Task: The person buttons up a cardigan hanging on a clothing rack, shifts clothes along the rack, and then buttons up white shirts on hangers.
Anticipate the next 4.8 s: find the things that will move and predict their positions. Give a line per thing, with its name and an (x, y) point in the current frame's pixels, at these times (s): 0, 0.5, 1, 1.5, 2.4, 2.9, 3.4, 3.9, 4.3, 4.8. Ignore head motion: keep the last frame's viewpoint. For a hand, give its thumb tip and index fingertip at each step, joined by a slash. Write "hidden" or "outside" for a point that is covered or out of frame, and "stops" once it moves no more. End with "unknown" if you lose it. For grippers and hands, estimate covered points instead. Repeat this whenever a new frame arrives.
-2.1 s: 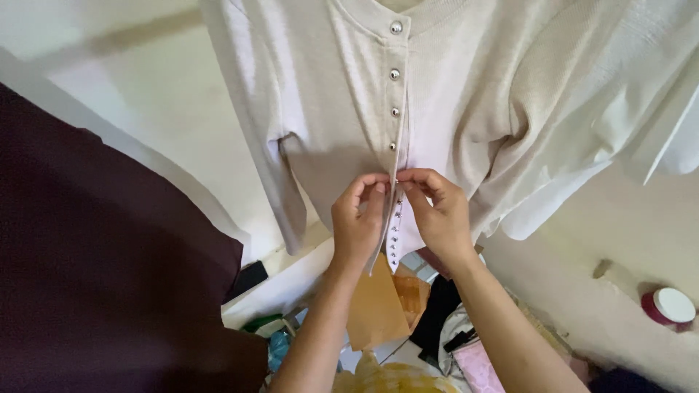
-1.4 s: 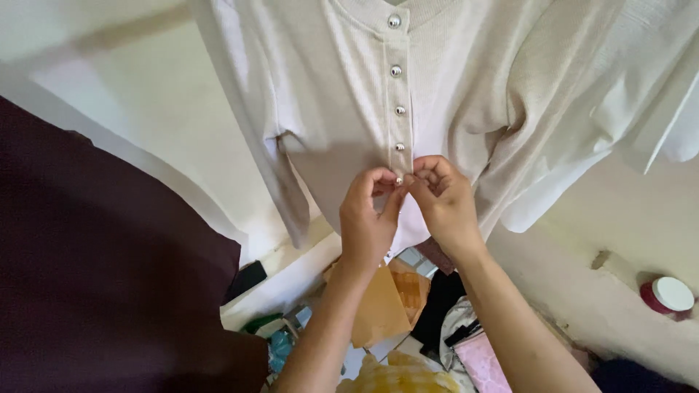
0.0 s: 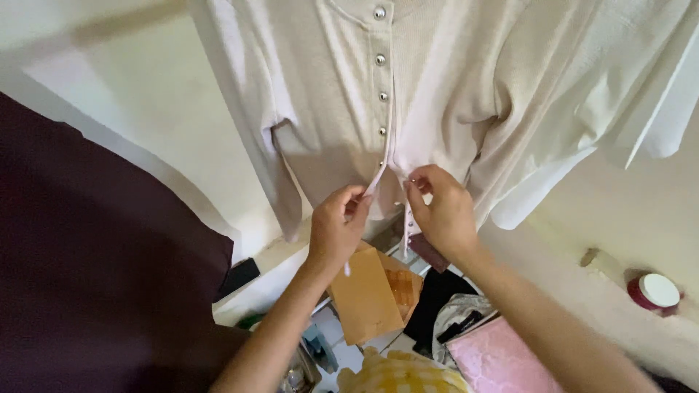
left hand: (369, 199)/(368, 194) (372, 202)/(372, 198) (381, 205)/(381, 194) (382, 202)/(378, 196) (387, 206)/(378, 199) (371, 215)/(370, 211) (372, 216)/(370, 213) (378, 220)/(374, 213) (381, 221)/(379, 215) (385, 222)/(383, 215)
right hand: (409, 185)/(414, 178) (385, 196)/(386, 188) (390, 200)/(387, 191) (387, 203)/(387, 198) (392, 205)/(393, 190) (424, 193)/(425, 194) (393, 218)/(398, 207) (386, 223)/(387, 219) (389, 219)/(388, 214) (395, 218)/(392, 216)

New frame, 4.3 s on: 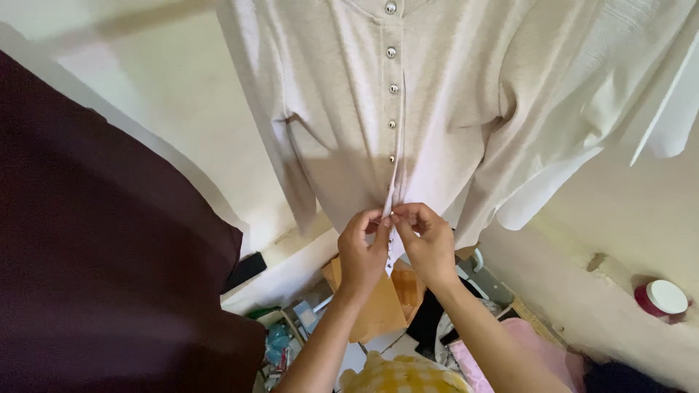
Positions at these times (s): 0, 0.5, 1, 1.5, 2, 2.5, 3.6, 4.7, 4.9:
left hand: (388, 219)/(386, 213) (392, 220)/(390, 213) (398, 224)/(391, 215) (392, 219)/(389, 215) (391, 220)/(386, 214) (383, 228)/(388, 225) (384, 230)/(390, 227) (385, 236)/(388, 233) (387, 238)/(390, 234)
right hand: (396, 218)/(395, 212) (402, 217)/(399, 215) (406, 215)/(411, 208) (403, 220)/(413, 196) (397, 239)/(394, 225) (397, 235)/(400, 226) (392, 236)/(397, 221) (399, 240)/(398, 232) (400, 241)/(400, 234)

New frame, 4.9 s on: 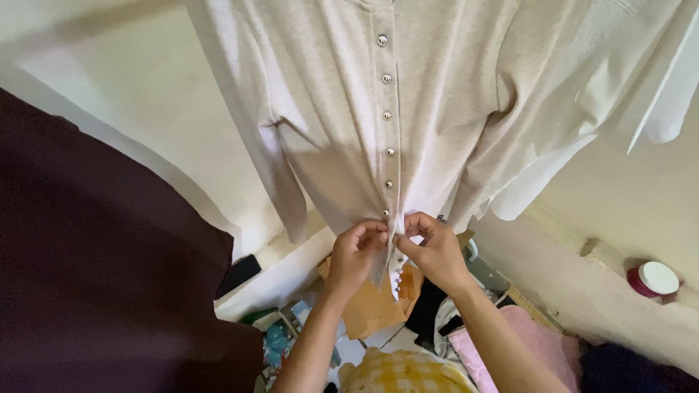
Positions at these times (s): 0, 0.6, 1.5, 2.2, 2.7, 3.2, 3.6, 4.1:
right hand: (398, 239)/(399, 232) (396, 236)/(397, 230) (398, 232)/(409, 212) (401, 240)/(403, 234) (397, 247)/(397, 242) (402, 241)/(409, 239) (396, 243)/(396, 241) (401, 243)/(399, 239)

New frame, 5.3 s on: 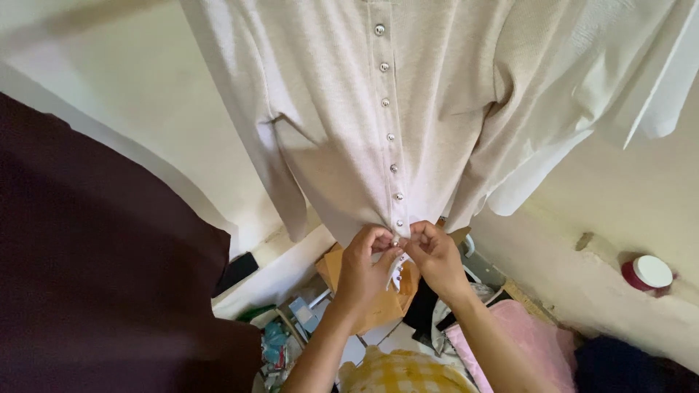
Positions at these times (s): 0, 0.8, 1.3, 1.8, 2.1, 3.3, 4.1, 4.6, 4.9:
left hand: (401, 250)/(390, 239) (391, 230)/(389, 231) (391, 251)/(391, 250) (384, 243)/(388, 245) (387, 244)/(393, 247) (400, 246)/(397, 240) (385, 218)/(387, 218) (398, 241)/(390, 225) (379, 237)/(382, 236)

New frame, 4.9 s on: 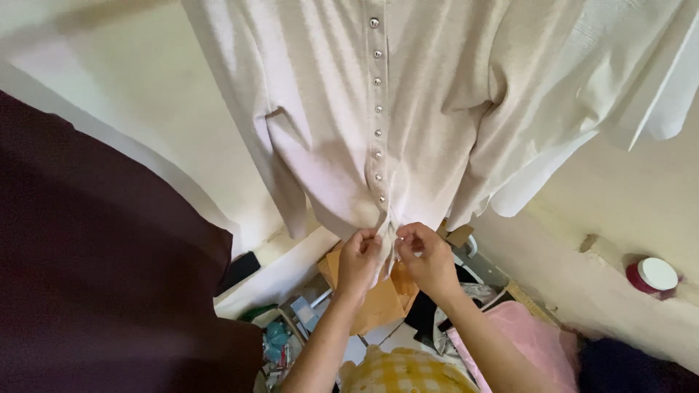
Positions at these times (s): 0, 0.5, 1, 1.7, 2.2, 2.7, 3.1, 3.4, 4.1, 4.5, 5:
left hand: (379, 238)/(383, 237) (385, 240)/(385, 238) (385, 238)/(388, 237) (389, 241)/(388, 231) (393, 251)/(394, 226) (400, 249)/(396, 228) (401, 257)/(404, 237) (399, 240)/(398, 227) (400, 243)/(388, 239) (397, 250)/(397, 237) (386, 244)/(391, 242)

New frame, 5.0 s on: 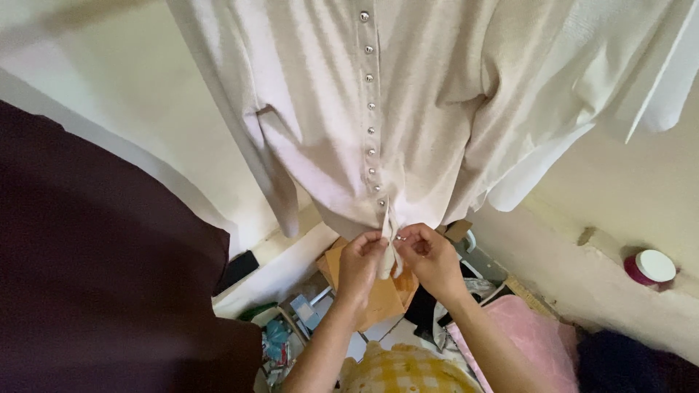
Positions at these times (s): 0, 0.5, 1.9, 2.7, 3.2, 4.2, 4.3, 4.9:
beige cardigan with silver buttons: (371, 105) (367, 105) (372, 104) (371, 104) (371, 104) (389, 42) (389, 42) (388, 76)
left hand: (385, 240)/(390, 239) (388, 238)/(388, 235) (389, 242)/(391, 239) (400, 252)/(401, 235) (398, 254)/(397, 234) (383, 113)/(369, 79) (371, 37)/outside outside
right hand: (397, 245)/(400, 238) (402, 248)/(407, 247) (402, 250)/(403, 248) (405, 243)/(403, 246) (403, 249)/(403, 245) (431, 154)/(445, 133) (451, 101)/(465, 72) outside

